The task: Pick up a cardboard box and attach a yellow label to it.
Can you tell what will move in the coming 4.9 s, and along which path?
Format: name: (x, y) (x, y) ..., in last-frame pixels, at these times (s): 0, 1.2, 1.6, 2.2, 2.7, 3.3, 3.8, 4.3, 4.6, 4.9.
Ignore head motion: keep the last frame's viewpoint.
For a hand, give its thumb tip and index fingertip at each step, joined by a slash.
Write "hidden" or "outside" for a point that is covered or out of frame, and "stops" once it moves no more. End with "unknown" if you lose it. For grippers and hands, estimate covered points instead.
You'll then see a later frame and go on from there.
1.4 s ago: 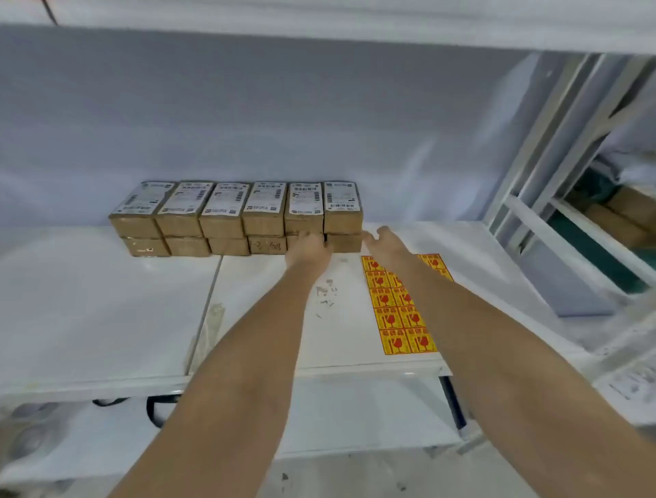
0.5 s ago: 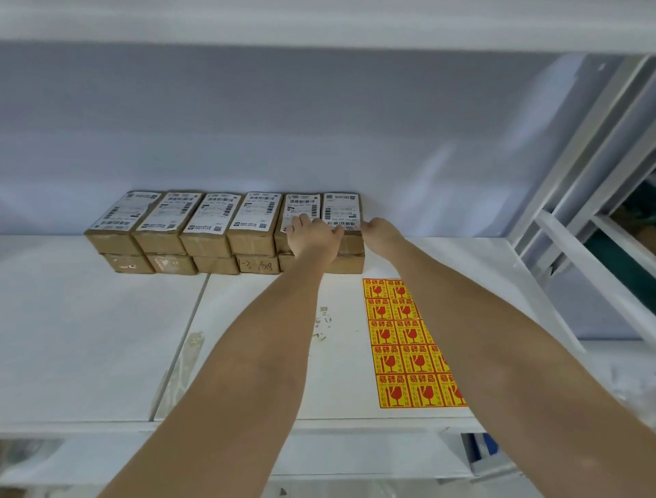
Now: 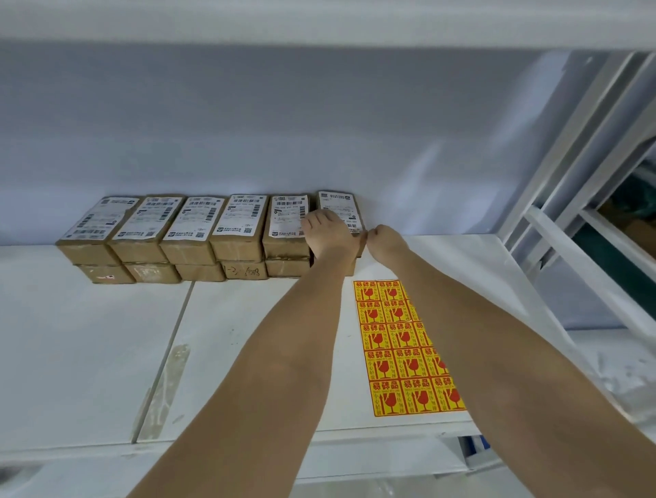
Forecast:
cardboard box marked 1-4: (341, 218) (353, 268) (321, 327) (299, 349) (286, 353) stops
sheet of yellow fragile labels: (401, 347) (401, 347) (401, 347) (401, 347) (401, 347) (421, 348) (420, 395) (414, 423) (422, 428) (425, 422)
left hand: (366, 230)/(318, 214) (371, 277)/(341, 257) (334, 334)/(316, 314) (298, 345)/(287, 309) (281, 350)/(275, 316) (386, 395)/(381, 364) (383, 409)/(380, 394) (399, 425)/(390, 371) (386, 406)/(379, 375) (369, 369)/(356, 347)
right hand: (371, 230)/(370, 240) (373, 274)/(363, 269) (336, 329)/(330, 329) (304, 357)/(309, 317) (288, 364)/(295, 321) (411, 377)/(416, 349) (413, 441)/(415, 404) (401, 417)/(401, 369) (414, 437)/(407, 383) (410, 428)/(410, 391)

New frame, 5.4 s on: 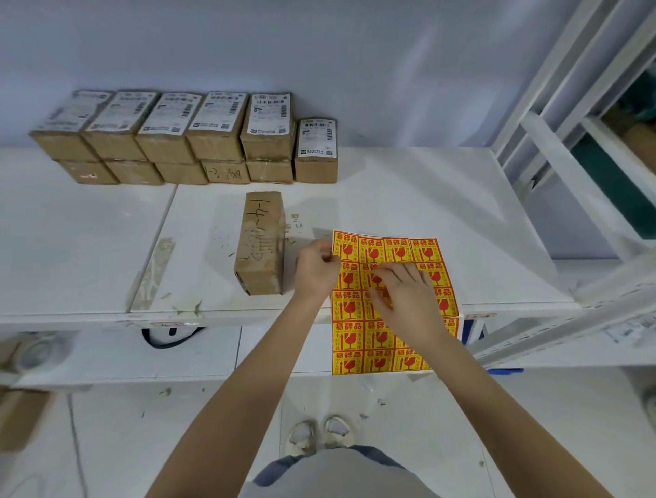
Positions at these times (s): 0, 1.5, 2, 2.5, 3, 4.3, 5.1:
yellow fragile label: (346, 246) (338, 246) (362, 245) (376, 240) (355, 240) (341, 225) (361, 205)
left hand: (339, 254)/(342, 248) (336, 281)/(332, 265) (347, 286)/(333, 264) (351, 280)/(333, 261) (351, 226)/(341, 234) (335, 225)/(336, 230) (369, 251)/(353, 206)
right hand: (372, 285)/(374, 274) (342, 256)/(343, 255) (353, 241)/(353, 243) (379, 220)/(372, 229) (361, 240)/(354, 248) (365, 259)/(366, 231) (382, 262)/(384, 232)

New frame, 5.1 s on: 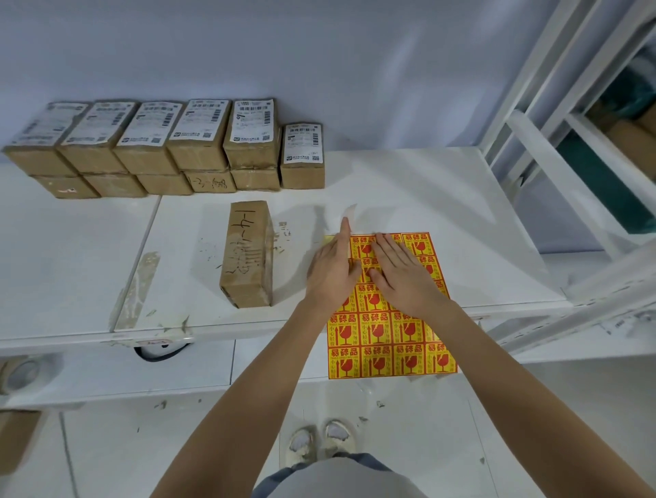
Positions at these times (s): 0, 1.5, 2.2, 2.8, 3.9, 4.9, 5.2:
sheet of yellow fragile labels: (387, 305) (367, 287) stops
yellow fragile label: (348, 213) (306, 214) (238, 215) (246, 237) stops
left hand: (359, 257)/(341, 213) (289, 197)/(283, 212) (217, 210)/(219, 212) (224, 226)/(222, 229) (227, 231)/(217, 227) stops
right hand: (372, 268)/(374, 237) (315, 211)/(311, 213) (248, 216)/(258, 204) (255, 231)/(260, 229) (260, 229)/(272, 229) stops

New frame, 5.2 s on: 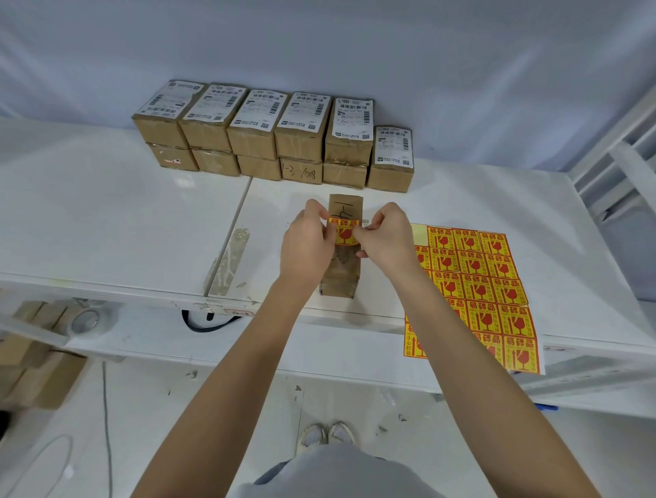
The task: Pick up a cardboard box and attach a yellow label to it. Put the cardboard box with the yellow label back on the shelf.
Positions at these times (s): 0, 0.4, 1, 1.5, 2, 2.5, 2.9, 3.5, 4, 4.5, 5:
cardboard box marked 1-4: (342, 252) (342, 252) (341, 248) (343, 247) (345, 247) (344, 240) (321, 224) (199, 203) (80, 166) (73, 159) (59, 150)
yellow fragile label: (344, 232) (343, 231) (340, 230) (340, 231) (344, 231) (349, 221) (336, 214) (206, 185) (82, 150) (69, 145) (58, 134)
left hand: (331, 219)/(322, 212) (331, 219)/(324, 212) (330, 225)/(325, 209) (332, 237)/(317, 212) (334, 240)/(320, 216) (348, 227)/(341, 207) (335, 235)/(305, 209) (222, 194)/(178, 197) (98, 162)/(68, 161) (90, 156)/(67, 155) (80, 155)/(46, 142)
right hand: (359, 225)/(374, 222) (352, 228)/(356, 210) (340, 243)/(349, 210) (341, 241)/(349, 210) (347, 243)/(356, 212) (364, 226)/(355, 201) (345, 222)/(337, 196) (230, 188)/(226, 179) (131, 118)/(139, 101) (132, 125)/(156, 116) (130, 116)/(174, 93)

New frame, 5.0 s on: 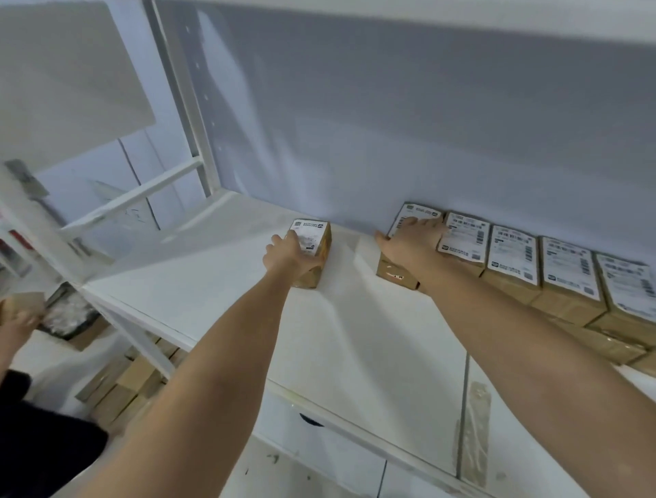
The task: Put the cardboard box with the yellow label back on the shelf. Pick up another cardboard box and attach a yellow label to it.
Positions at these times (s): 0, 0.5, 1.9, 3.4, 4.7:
cardboard box marked 1-4: (310, 251) (295, 234) (304, 214) stops
cardboard box marked 4-2: (412, 228) (412, 228) (397, 207) (508, 379) (629, 463)
yellow fragile label: (327, 244) hidden hidden (297, 224) hidden
left hand: (321, 257)/(293, 237) (298, 238)/(275, 215) (382, 207)/(367, 198) (535, 434)/(524, 335) (645, 454)/(642, 435)
right hand: (379, 233)/(419, 217) (382, 231)/(410, 218) (370, 217)/(415, 210) (551, 387)/(557, 398) outside

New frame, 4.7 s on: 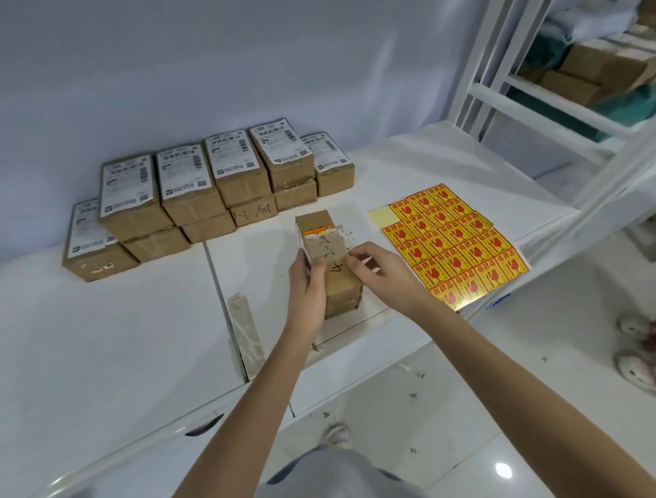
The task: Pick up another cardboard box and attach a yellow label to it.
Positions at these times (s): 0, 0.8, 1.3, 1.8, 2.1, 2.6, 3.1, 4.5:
sheet of yellow fragile labels: (449, 244) (454, 241) (445, 252) (444, 258) (446, 257) (446, 257) (446, 256) (462, 254)
yellow fragile label: (404, 208) (404, 208) (404, 208) (404, 208) (404, 208) (405, 217) (404, 216) (374, 195)
left hand: (321, 253)/(322, 241) (409, 223)/(396, 211) (407, 245)/(398, 240) (397, 210)/(384, 202) (396, 208)/(385, 206) (392, 209)/(386, 208) (385, 204)/(387, 206) (351, 184)/(335, 180)
right hand: (349, 257)/(345, 257) (406, 236)/(399, 227) (427, 241)/(413, 224) (426, 225)/(415, 205) (433, 220)/(414, 205) (431, 222)/(414, 205) (433, 222)/(415, 205) (383, 189)/(386, 194)

